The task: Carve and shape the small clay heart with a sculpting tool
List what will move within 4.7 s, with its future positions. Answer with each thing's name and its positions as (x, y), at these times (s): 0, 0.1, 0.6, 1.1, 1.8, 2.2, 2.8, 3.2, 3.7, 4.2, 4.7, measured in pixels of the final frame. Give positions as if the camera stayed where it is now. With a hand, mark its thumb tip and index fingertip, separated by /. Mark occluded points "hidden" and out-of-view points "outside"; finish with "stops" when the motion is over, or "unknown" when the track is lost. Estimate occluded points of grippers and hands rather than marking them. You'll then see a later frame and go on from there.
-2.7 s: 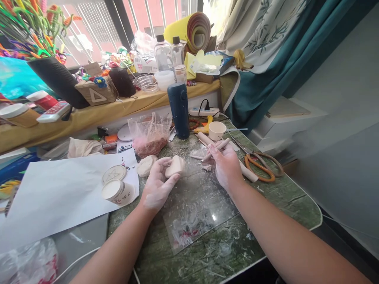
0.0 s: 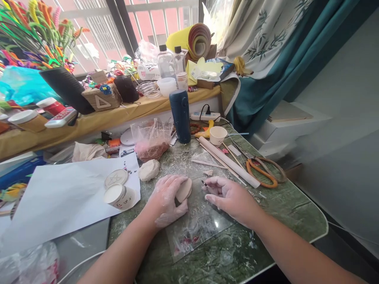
left hand: (183, 200)/(190, 181) (181, 198)/(189, 179) (187, 197)/(189, 173) (181, 188)/(187, 172) (183, 189)/(191, 174) (182, 189)/(190, 174) stops
right hand: (207, 195)/(203, 184) (205, 195)/(201, 184) (202, 188)/(192, 178) (204, 184)/(194, 177) (205, 185)/(192, 178) (205, 185)/(192, 178) (205, 191)/(191, 183) stops

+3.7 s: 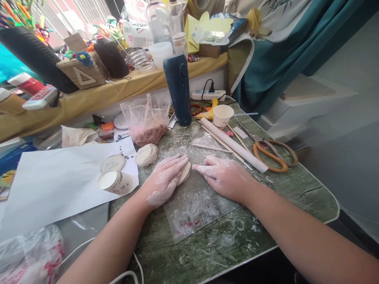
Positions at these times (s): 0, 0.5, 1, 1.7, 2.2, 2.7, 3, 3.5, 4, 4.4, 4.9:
right hand: (206, 175)/(192, 169) (207, 173)/(193, 167) (207, 173)/(193, 167) (205, 177)/(191, 172) (204, 178)/(190, 173) (204, 179)/(190, 173) (205, 177)/(191, 171) (204, 181)/(189, 175) (202, 184)/(187, 178) (203, 181)/(189, 175) (205, 176)/(192, 168)

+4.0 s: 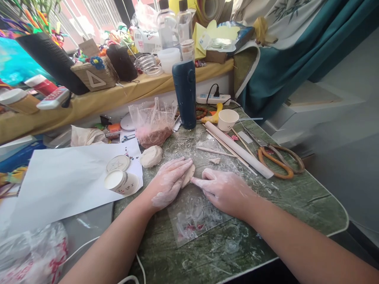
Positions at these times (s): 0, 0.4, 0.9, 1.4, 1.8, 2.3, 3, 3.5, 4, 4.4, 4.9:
small flat clay heart: (189, 174) (188, 175) (189, 175) (189, 174) (189, 175) (185, 179) (187, 173) (184, 176) (184, 179) (184, 182) (185, 183)
pen-shaped sculpting tool with metal tip: hidden hidden hidden hidden hidden hidden (208, 163) (226, 163) (220, 164) (209, 156) (205, 154)
left hand: (182, 177)/(195, 163) (182, 176)/(195, 163) (181, 177)/(194, 163) (182, 177)/(195, 163) (182, 176)/(195, 164) (195, 184)/(195, 171) (189, 181)/(192, 179) (185, 179)/(188, 165) (184, 176)/(187, 168) stops
right hand: (206, 187)/(191, 180) (207, 184)/(194, 177) (210, 179)/(197, 171) (209, 179)/(197, 171) (206, 183)/(195, 176) (205, 182)/(194, 174) (212, 170)/(202, 161) (223, 158)/(213, 150) (206, 167)/(206, 170) (196, 155)/(198, 162) (195, 153)/(199, 162)

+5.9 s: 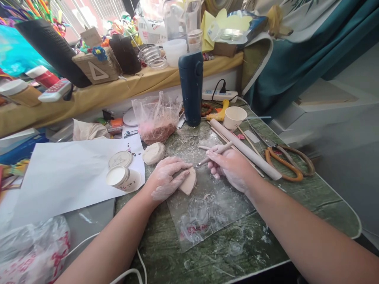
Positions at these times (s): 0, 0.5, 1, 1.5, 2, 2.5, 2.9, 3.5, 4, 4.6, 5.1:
pen-shaped sculpting tool with metal tip: (213, 155) (216, 159) (216, 159) (215, 160) (215, 161) (216, 161) (216, 161) (213, 166) (213, 169) stops
right hand: (205, 152)/(208, 158) (208, 154)/(208, 165) (207, 155)/(207, 163) (206, 156)/(208, 164) (207, 156)/(208, 165) (206, 157)/(207, 166) (205, 157)/(208, 167) (219, 169)/(214, 161) (220, 170)/(213, 170) stops

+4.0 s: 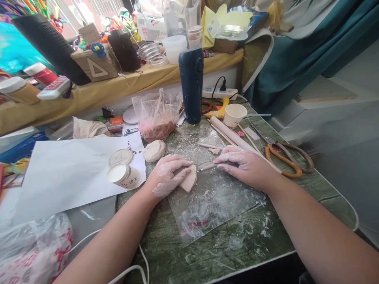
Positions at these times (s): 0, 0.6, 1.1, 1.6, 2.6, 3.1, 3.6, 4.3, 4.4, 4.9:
pen-shaped sculpting tool with metal tip: (213, 166) (212, 166) (212, 166) (213, 167) (212, 170) (210, 173) (208, 178) (211, 167) (211, 167) (212, 163)
left hand: (189, 169)/(194, 165) (190, 169)/(194, 166) (190, 169)/(194, 166) (190, 169)/(194, 166) (190, 169)/(194, 166) (190, 169)/(194, 166) (189, 169)/(194, 166) (189, 170)/(194, 165) (192, 177)/(196, 166) (192, 176)/(196, 174)
right hand: (220, 166)/(213, 166) (220, 167)/(212, 166) (219, 168)/(213, 167) (220, 168)/(213, 168) (218, 171)/(211, 170) (217, 174)/(210, 173) (214, 179)/(208, 178) (219, 169)/(213, 167) (218, 169)/(212, 167) (221, 165)/(216, 162)

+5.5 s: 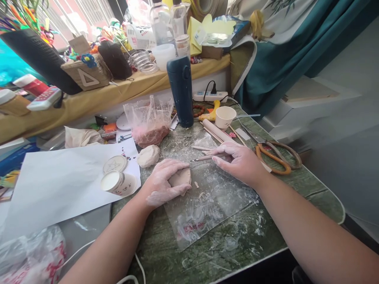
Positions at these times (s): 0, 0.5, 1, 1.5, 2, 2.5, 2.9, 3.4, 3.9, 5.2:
small flat clay heart: (182, 178) (184, 181) (184, 185) (184, 181) (183, 182) (183, 182) (183, 182) (182, 181) (183, 182) (189, 186)
pen-shaped sculpting tool with metal tip: (207, 158) (208, 155) (208, 155) (205, 174) (205, 175) (210, 178) (214, 170) (212, 171) (211, 172) (212, 162)
left hand: (190, 186)/(190, 167) (189, 178)/(192, 170) (188, 179)/(192, 176) (179, 170)/(187, 168) (181, 172)/(189, 170) (183, 173)/(189, 171) (185, 177)/(189, 170) (186, 181)/(191, 170) (183, 176)/(191, 169) (193, 186)/(197, 183)
right hand: (216, 160)/(210, 156) (215, 157)/(210, 155) (215, 157)/(211, 155) (211, 174)/(205, 172) (213, 177)/(206, 176) (214, 182)/(210, 180) (218, 176)/(213, 172) (216, 176)/(211, 174) (215, 177)/(210, 174) (215, 166)/(213, 162)

